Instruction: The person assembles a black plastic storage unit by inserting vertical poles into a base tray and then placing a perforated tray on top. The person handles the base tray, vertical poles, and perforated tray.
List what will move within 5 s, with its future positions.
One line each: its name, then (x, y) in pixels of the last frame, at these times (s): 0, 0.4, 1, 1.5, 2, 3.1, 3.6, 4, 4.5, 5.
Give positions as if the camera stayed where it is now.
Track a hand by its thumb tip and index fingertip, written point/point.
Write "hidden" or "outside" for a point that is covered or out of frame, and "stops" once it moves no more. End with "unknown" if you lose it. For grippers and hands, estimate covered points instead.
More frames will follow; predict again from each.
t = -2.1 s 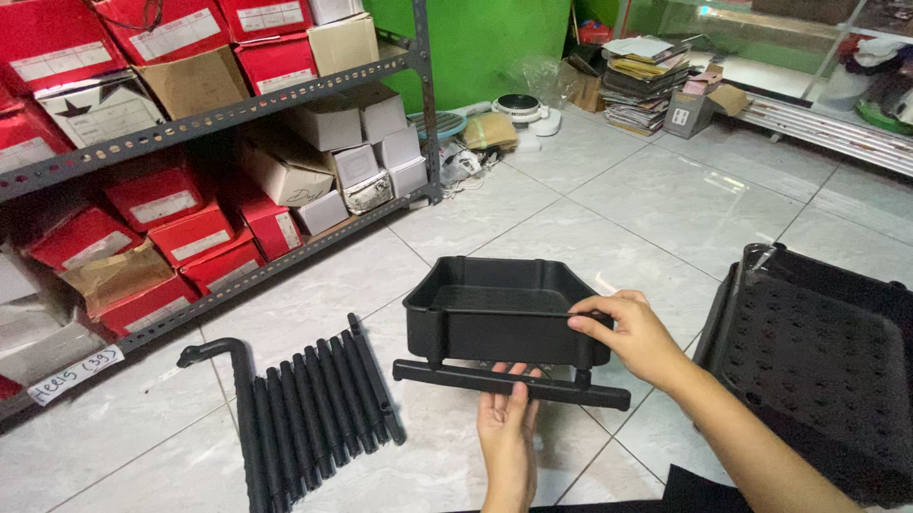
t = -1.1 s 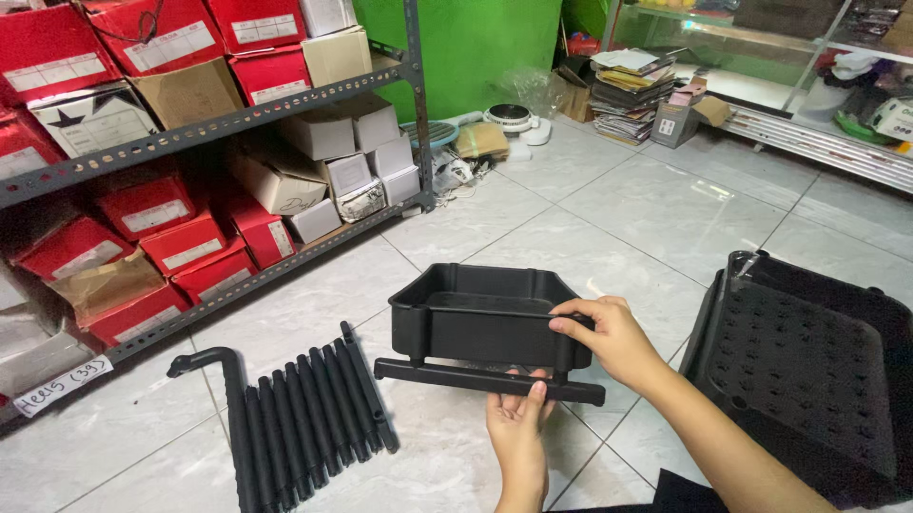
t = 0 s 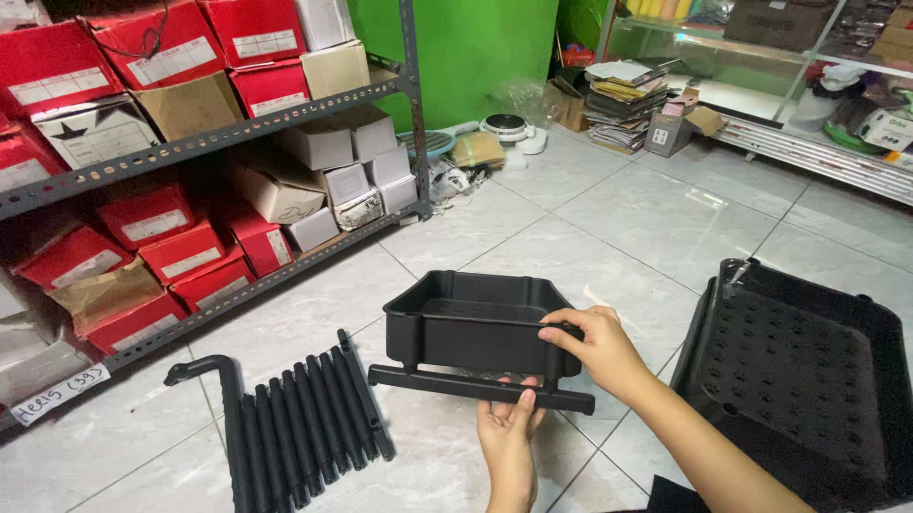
black perforated plastic tray: (482, 319) (485, 318) (483, 317) (482, 316) (482, 317) (481, 318) (485, 317) (484, 317) (494, 319) (520, 316)
black base bar with two pegs: (481, 388) (482, 384) (481, 380) (478, 377) (480, 375) (474, 382) (476, 374) (478, 375) (488, 380) (525, 368)
left hand: (529, 395)/(505, 379) (531, 388)/(511, 373) (529, 385)/(510, 372) (527, 382)/(505, 369) (529, 379)/(508, 368) (518, 386)/(501, 374) (505, 377)/(504, 366) (502, 377)/(501, 369) (464, 375)/(467, 369) (499, 366)/(501, 362)
right hand: (543, 336)/(544, 328) (543, 327)/(549, 321) (541, 324)/(544, 319) (541, 326)/(544, 318) (540, 319)/(544, 315) (540, 391)/(549, 319) (547, 399)/(563, 310) (550, 393)/(560, 319) (568, 396)/(572, 320) (531, 383)/(525, 305)

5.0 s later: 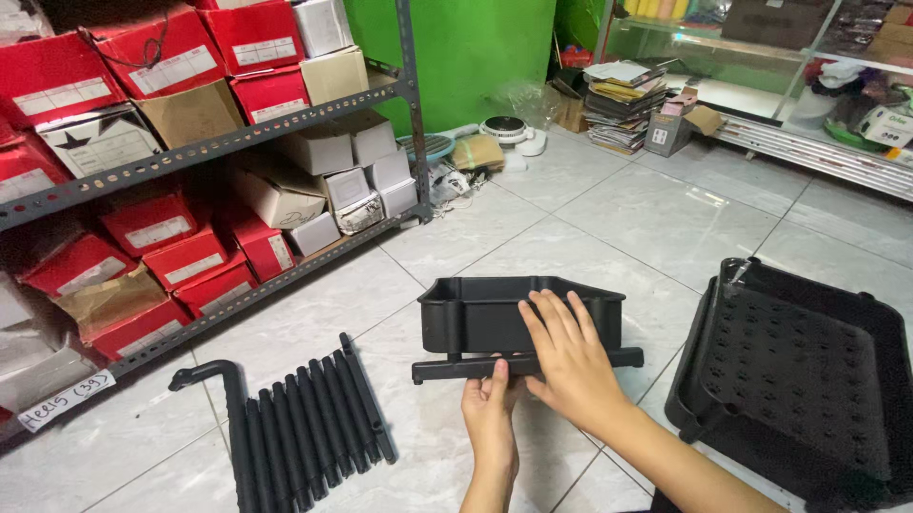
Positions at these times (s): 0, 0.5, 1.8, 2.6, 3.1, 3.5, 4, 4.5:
black perforated plastic tray: (519, 313) (530, 312) (534, 315) (519, 350) (515, 347) (518, 342) (520, 337) (511, 339)
black base bar with two pegs: (525, 365) (539, 363) (544, 373) (554, 441) (554, 435) (567, 425) (519, 451) hidden
left hand: (499, 363)/(502, 360) (447, 370)/(456, 370) (452, 377)/(454, 382) (463, 433)/(469, 421) (468, 438)/(465, 428) (482, 433)/(483, 421) (504, 441)/(499, 416) (470, 407)/(478, 388)
right hand: (531, 380)/(524, 303) (545, 375)/(538, 293) (496, 386)/(478, 313) (502, 461)/(487, 423) (495, 458)/(488, 413) (527, 429)/(508, 421) (538, 440)/(520, 416) (518, 452)/(506, 421)

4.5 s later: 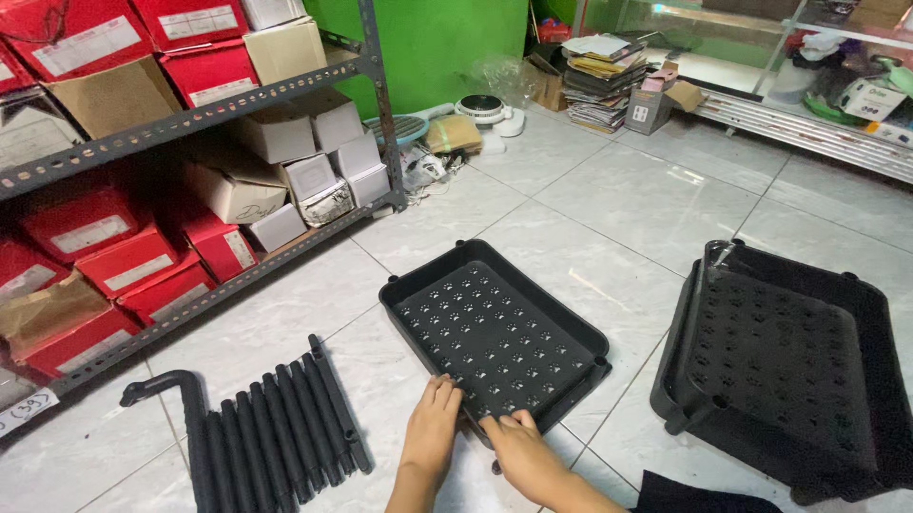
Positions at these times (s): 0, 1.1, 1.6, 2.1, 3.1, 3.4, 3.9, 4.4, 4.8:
black perforated plastic tray: (492, 339) (489, 341) (482, 344) (484, 351) (500, 338) (499, 331) (500, 339) (473, 344) (472, 344)
black base bar with two pegs: hidden (567, 437) (587, 425) (606, 382) hidden hidden hidden hidden hidden
left hand: (450, 412)/(457, 392) (445, 398)/(450, 381) (459, 413)/(470, 392) (493, 423)/(506, 398) (481, 441)/(471, 440) (526, 432)/(514, 433) (502, 423)/(482, 416) (495, 439)/(469, 431) (494, 440)/(473, 434)
right hand: (500, 458)/(487, 425) (485, 419)/(484, 399) (520, 415)/(502, 397) (560, 405)/(529, 382) (508, 428)/(492, 425) (541, 411)/(523, 407) (551, 442)/(532, 412) (529, 455)/(537, 435) (529, 452)/(534, 431)

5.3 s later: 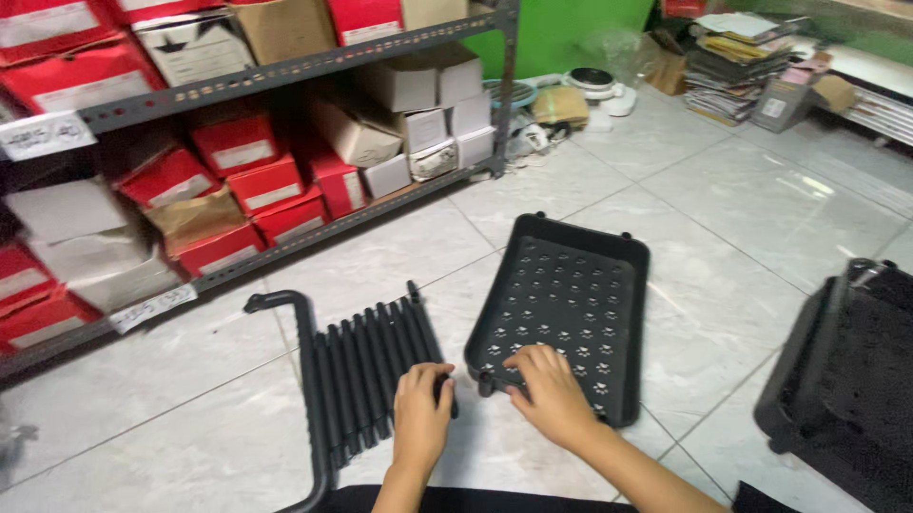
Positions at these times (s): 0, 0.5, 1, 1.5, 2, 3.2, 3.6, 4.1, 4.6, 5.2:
black perforated plastic tray: (561, 316) (561, 316) (561, 316) (561, 316) (561, 316) (559, 316) (557, 300) (563, 290) (564, 289) (572, 288)
black base bar with two pegs: (432, 346) (422, 346) (423, 336) (416, 360) (456, 378) (535, 434) (538, 424) (536, 379) (547, 369) (557, 355)
left hand: (449, 383)/(448, 372) (418, 374)/(415, 356) (426, 369)/(417, 355) (408, 360)/(397, 348) (442, 375)/(426, 362) (534, 433)/(516, 409) (548, 428)/(513, 393) (556, 381)/(508, 355) (564, 367)/(518, 347) (576, 355)/(529, 335)
right hand: (510, 392)/(511, 364) (436, 392)/(438, 372) (439, 381)/(436, 366) (459, 408)/(450, 394) (509, 429)/(500, 410) (610, 430)/(607, 412) (623, 381)/(629, 378) (653, 344)/(658, 353) (655, 341)/(656, 345) (635, 396)/(662, 314)

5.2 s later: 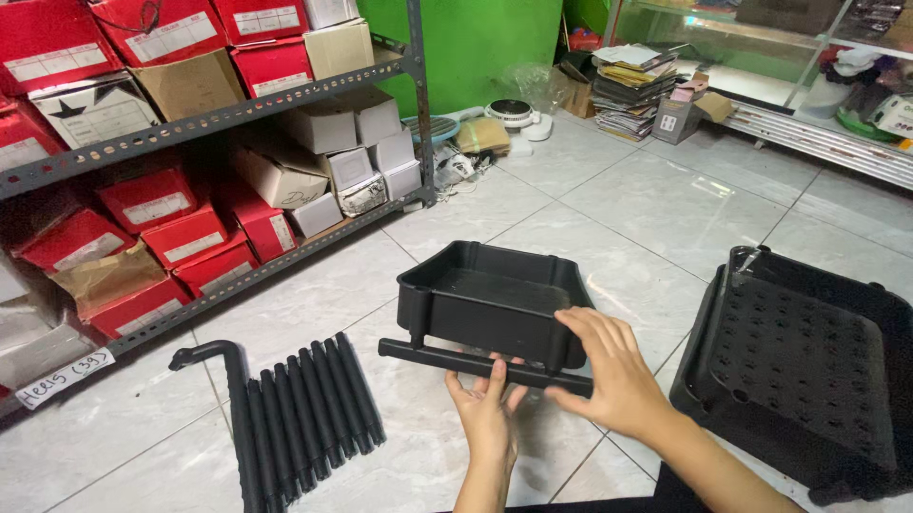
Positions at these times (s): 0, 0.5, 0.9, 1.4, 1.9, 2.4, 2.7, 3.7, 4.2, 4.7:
black perforated plastic tray: (495, 302) (496, 301) (499, 301) (526, 299) (551, 302) (552, 302) (554, 303) (552, 304) (532, 304) (521, 307)
black base bar with two pegs: (485, 368) (484, 365) (491, 363) (520, 364) (558, 370) (560, 369) (563, 367) (556, 367) (521, 366) (524, 374)
left hand: (500, 365)/(460, 353) (500, 363)/(460, 354) (465, 364)/(453, 359) (465, 363)/(467, 353) (495, 372)/(494, 359) (476, 372)/(503, 377) (474, 370)/(502, 374) (469, 362)/(495, 361) (496, 371)/(495, 359) (509, 372)/(516, 364)
right hand: (552, 394)/(563, 315) (554, 389)/(568, 312) (553, 387)/(577, 306) (552, 356)/(563, 308) (494, 329)/(487, 301) (493, 393)/(496, 291) (499, 381)/(496, 296) (537, 387)/(543, 295) (587, 383)/(601, 307) (606, 397)/(615, 307)

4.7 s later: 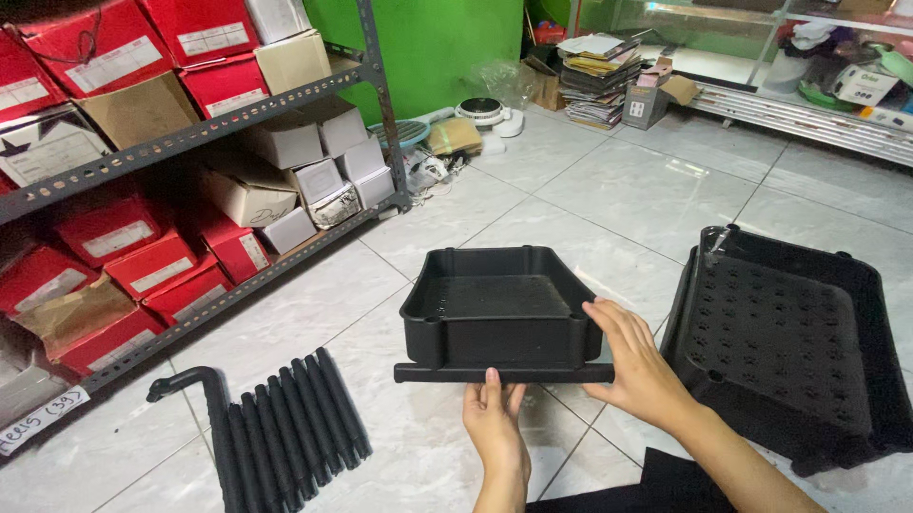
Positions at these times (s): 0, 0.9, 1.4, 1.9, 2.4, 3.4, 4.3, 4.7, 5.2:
black perforated plastic tray: (498, 306) (485, 327) (490, 334) stops
black base bar with two pegs: (504, 373) (486, 424) (491, 432) (493, 431) (495, 433) (486, 435) stops
black plastic pole: (344, 402) (344, 402) (344, 402) (344, 402) (344, 402) (344, 402) (344, 391) (381, 346) (441, 336)
left hand: (488, 373)/(495, 365) (471, 424)/(480, 436) (452, 438)/(468, 439) (475, 421)/(461, 399) (468, 416)/(471, 409) (329, 429)/(316, 408) (340, 426)/(330, 403) (378, 406)/(372, 371) (425, 428)/(434, 411)
right hand: (584, 389)/(586, 300) (561, 409)/(561, 393) (563, 420)/(564, 406) (566, 421)/(566, 408) (570, 423)/(567, 409) (358, 414)/(363, 390) (356, 410)/(356, 391) (387, 388)/(395, 353) (439, 382)/(442, 349)

